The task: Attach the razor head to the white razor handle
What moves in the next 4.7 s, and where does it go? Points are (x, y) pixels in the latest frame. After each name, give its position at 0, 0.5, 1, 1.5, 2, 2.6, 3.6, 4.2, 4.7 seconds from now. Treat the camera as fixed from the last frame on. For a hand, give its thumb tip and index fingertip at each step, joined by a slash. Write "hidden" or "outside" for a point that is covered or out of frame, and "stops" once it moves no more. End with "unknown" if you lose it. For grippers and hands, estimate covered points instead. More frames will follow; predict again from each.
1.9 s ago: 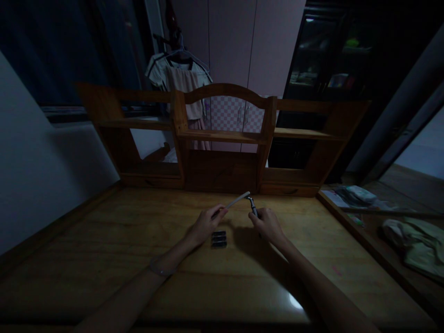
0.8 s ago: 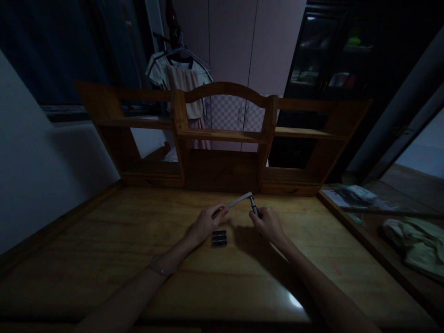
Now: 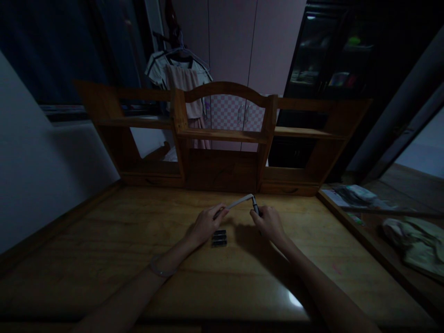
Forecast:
razor handle with chrome neck: (256, 209) (256, 209) (256, 208) (260, 215) (265, 215) (266, 216) (265, 216) (262, 215) (260, 213)
right hand: (253, 211)/(258, 222) (252, 212)/(257, 222) (253, 211)/(258, 221) (252, 211)/(259, 219) (257, 209)/(265, 218) (259, 210)/(268, 221) (258, 213)/(267, 223) (253, 214)/(264, 221) (251, 213)/(262, 220)

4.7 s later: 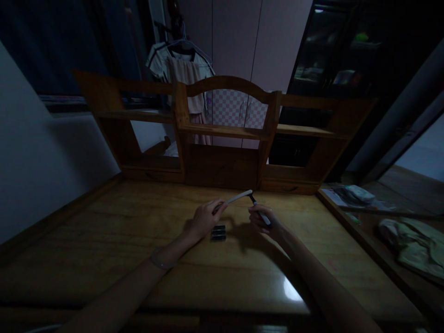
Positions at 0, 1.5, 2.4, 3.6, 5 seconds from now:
white toothbrush: (232, 199) (231, 197) (196, 220) (200, 218) hidden
razor handle with chrome neck: (259, 210) (259, 203) (262, 203) stops
left hand: (226, 206)/(227, 206) (225, 205)/(228, 209) (197, 220)/(196, 220) (218, 238)/(220, 227) (220, 233)/(222, 228)
right hand: (250, 209)/(261, 217) (258, 204)/(260, 207) stops

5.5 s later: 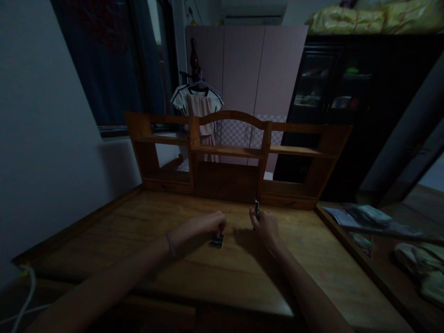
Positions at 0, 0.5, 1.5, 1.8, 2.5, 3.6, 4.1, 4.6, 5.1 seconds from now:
razor handle with chrome neck: (257, 212) (258, 212) (243, 214) (239, 219) (238, 220) (238, 220) (239, 222) stops
dark razor head: (219, 234) (219, 234) (227, 212) (228, 213) (229, 217) stops
left hand: (219, 229)/(223, 230) (219, 232)/(219, 229) (224, 212)/(228, 208) (225, 213)/(230, 209) (227, 216)/(232, 212) stops
right hand: (252, 210)/(255, 220) (254, 210)/(255, 216) (242, 210)/(239, 223) (238, 216)/(243, 230) (235, 218)/(243, 230) (235, 218)/(243, 232) (236, 220)/(243, 233) (239, 214)/(243, 229) (240, 213)/(242, 224)

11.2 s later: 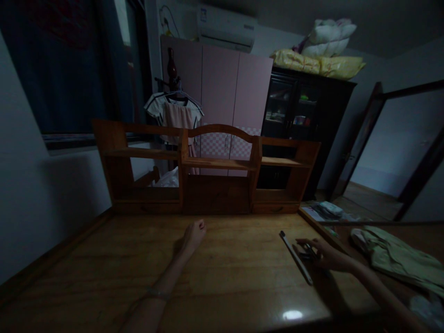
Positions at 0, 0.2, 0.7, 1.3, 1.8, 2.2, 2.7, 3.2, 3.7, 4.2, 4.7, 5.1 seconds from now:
white toothbrush: (296, 257) (287, 256) (211, 258) (210, 263) stops
razor handle with chrome neck: hidden (299, 256) (229, 259) (242, 226) (240, 227) (239, 231) (240, 230) (240, 231) (240, 232) (240, 236) stops
dark razor head: hidden hidden hidden hidden (227, 226) (227, 231) (227, 230) (227, 230) (227, 232) (227, 232) (230, 236) (231, 237)
tray of spare razor heads: hidden (292, 254) (220, 256) stops
left hand: (203, 227)/(200, 230) (203, 227)/(200, 230) (203, 225)/(200, 230) (223, 222)/(225, 221) (227, 227)/(230, 228) (226, 231)/(229, 231) (225, 230)/(229, 229) (227, 232)/(229, 231) (227, 233)/(229, 232) (227, 233)/(230, 233) (229, 236)/(231, 236) (230, 237)/(232, 237)

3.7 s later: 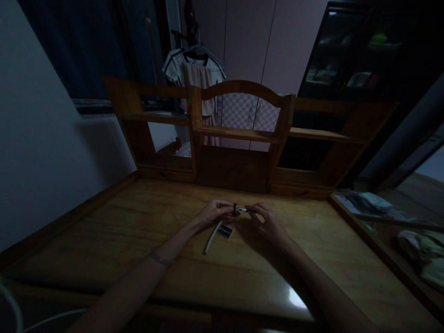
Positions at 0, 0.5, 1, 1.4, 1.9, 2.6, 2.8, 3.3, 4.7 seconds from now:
white toothbrush: (212, 235) (212, 235) (212, 235) (212, 235) (212, 235) (212, 235) (212, 235) (212, 235) (214, 203)
dark razor head: (235, 208) (235, 208) (238, 213) (238, 214) (235, 208) (229, 224) stops
left hand: (234, 210)/(238, 209) (234, 209)/(238, 209) (236, 213)/(240, 213) (237, 214)/(240, 214) (235, 211)/(238, 207) (230, 221)/(232, 223) (231, 222)/(233, 224) (232, 222)/(232, 219) (223, 197)/(223, 199)
right hand: (253, 214)/(246, 209) (252, 218)/(244, 209) (248, 217)/(245, 223) (247, 218)/(246, 225) (251, 210)/(253, 221) (254, 206)/(255, 217) (254, 207)/(253, 217) (253, 207)/(252, 217) (256, 206)/(252, 213)

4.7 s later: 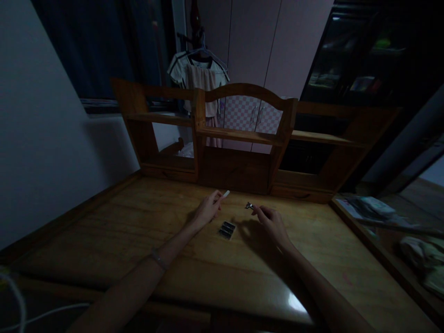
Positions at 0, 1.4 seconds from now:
white toothbrush: (216, 203) (232, 202)
left hand: (224, 198)/(224, 200) (234, 205)/(238, 194)

